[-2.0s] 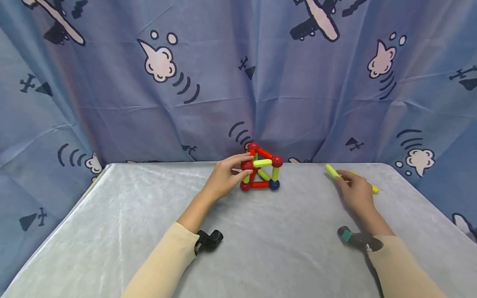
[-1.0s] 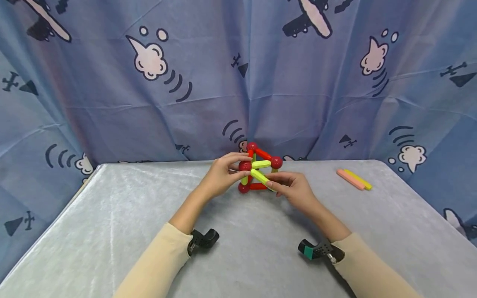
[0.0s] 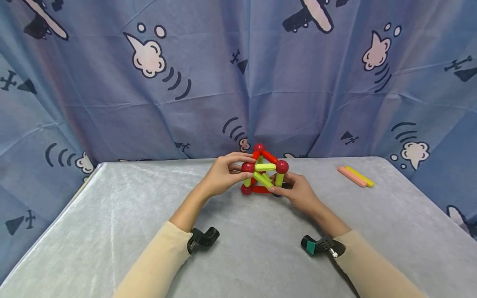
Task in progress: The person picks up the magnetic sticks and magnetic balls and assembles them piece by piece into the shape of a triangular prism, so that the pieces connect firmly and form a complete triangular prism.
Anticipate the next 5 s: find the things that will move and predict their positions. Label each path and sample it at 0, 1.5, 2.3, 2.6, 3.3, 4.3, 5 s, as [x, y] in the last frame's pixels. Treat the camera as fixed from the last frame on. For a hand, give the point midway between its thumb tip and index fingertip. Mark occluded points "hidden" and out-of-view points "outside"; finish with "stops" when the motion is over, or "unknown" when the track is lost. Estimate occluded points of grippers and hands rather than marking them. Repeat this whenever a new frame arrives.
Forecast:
long salmon-pink magnetic stick: [352, 177] [352, 177] [352, 177] [351, 176] [349, 175] [335, 161] [281, 178]
right hand: [277, 184] [276, 180] [294, 170] [331, 159] [355, 173] [344, 159] [290, 177]

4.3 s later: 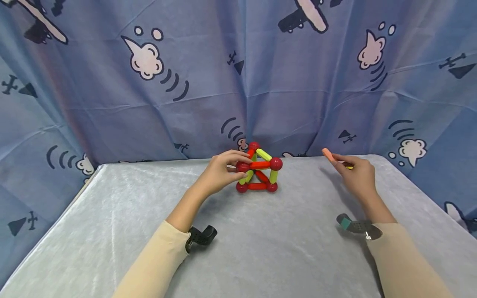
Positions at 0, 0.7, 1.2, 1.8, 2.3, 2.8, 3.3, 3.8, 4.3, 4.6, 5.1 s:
long salmon-pink magnetic stick: [332, 160] [278, 176] [258, 179] [259, 180] [261, 181] [261, 179] hidden hidden hidden hidden hidden
left hand: [257, 169] [257, 169] [256, 169] [257, 169] [260, 171] [259, 170] [274, 176] [253, 154] [260, 165] stops
right hand: [341, 157] [287, 175] [268, 180] [277, 176] [274, 185] [275, 182] [281, 174] [279, 167] [296, 160] [344, 159] [361, 171]

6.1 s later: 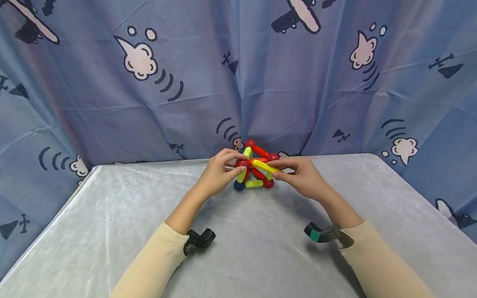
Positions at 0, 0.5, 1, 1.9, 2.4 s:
long yellow magnetic stick: [266, 168] [255, 175] [259, 178] stops
right hand: [277, 170] [269, 178] [271, 179] [271, 186] [271, 185]

